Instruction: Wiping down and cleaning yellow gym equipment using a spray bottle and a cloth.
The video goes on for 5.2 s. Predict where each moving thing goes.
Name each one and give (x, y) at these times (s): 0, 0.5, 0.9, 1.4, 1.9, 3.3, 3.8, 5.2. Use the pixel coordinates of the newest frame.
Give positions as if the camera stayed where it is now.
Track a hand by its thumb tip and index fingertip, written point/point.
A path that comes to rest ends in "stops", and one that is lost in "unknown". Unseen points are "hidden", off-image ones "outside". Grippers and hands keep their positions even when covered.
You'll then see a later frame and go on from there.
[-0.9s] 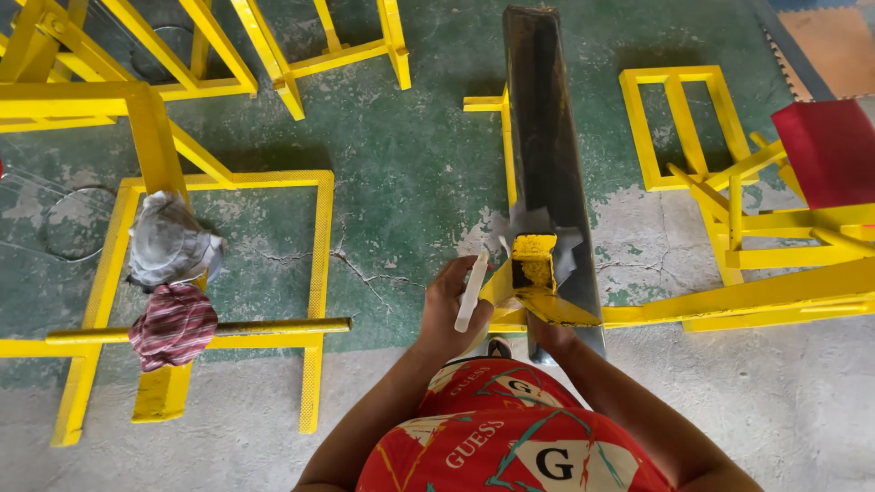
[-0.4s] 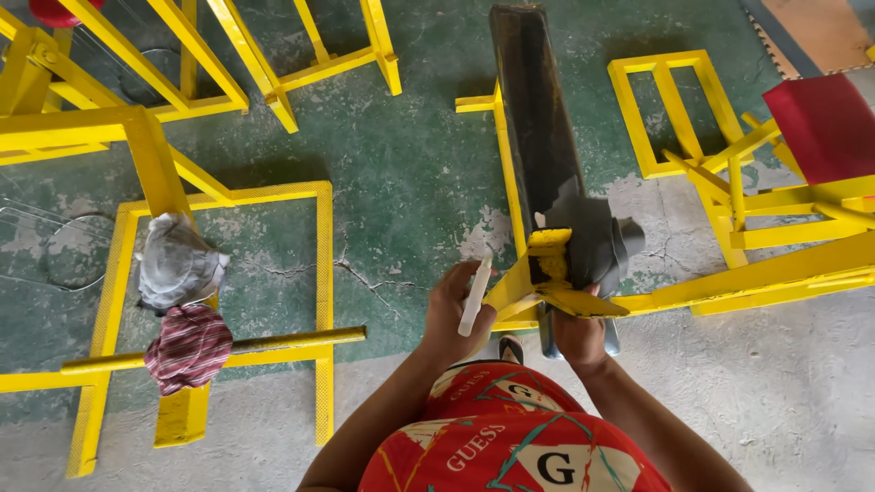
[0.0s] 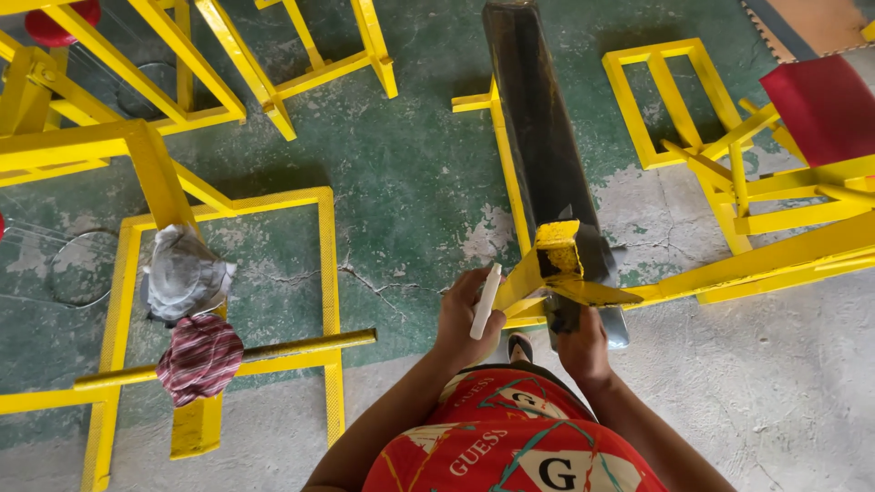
spray bottle with white trigger head: (485, 306) (495, 295) (498, 283) (470, 281) (493, 296) (481, 309) (455, 323) (480, 288)
dark gray cloth: (585, 271) (569, 254) (518, 231) (488, 260) (496, 240) (586, 304) (572, 312) (525, 233)
left hand: (496, 315)/(498, 277) (506, 302)/(504, 262) (512, 287)/(502, 250) (481, 278)/(461, 247) (505, 288)/(486, 260) (493, 313)/(500, 275) (467, 329)/(477, 299) (491, 289)/(486, 256)
right hand: (554, 314)/(561, 289) (572, 287)/(549, 280) (558, 232)/(523, 236) (516, 215)/(513, 228) (538, 234)/(512, 242) (525, 312)/(529, 294) (513, 297)/(515, 293) (575, 238)/(539, 235)

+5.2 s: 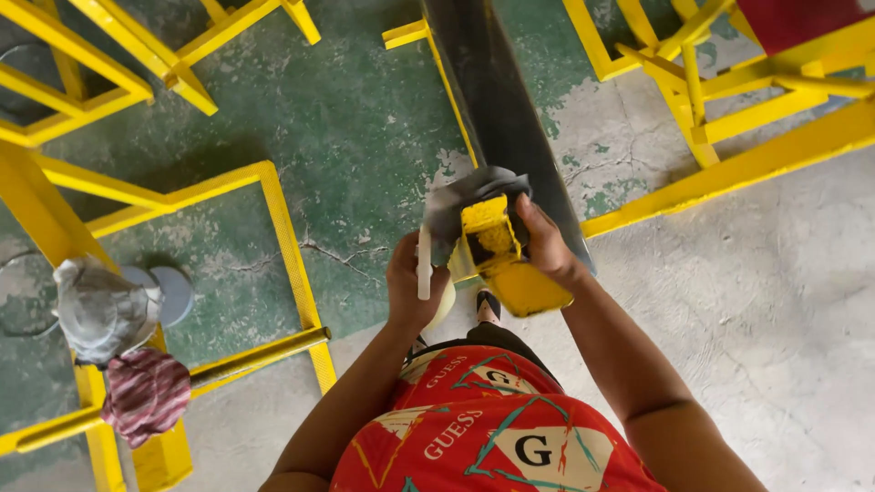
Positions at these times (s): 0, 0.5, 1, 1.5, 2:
dark gray cloth: (468, 200) (457, 231) (455, 226) (505, 180) (554, 249)
left hand: (440, 269)/(428, 234) (431, 255)/(410, 226) (434, 253)/(414, 226) (448, 255)/(435, 222) (444, 269)/(434, 233)
right hand: (522, 197)/(483, 199) (488, 218)/(470, 220) (496, 209)/(474, 224) (528, 212)/(493, 219) (538, 234)/(507, 227)

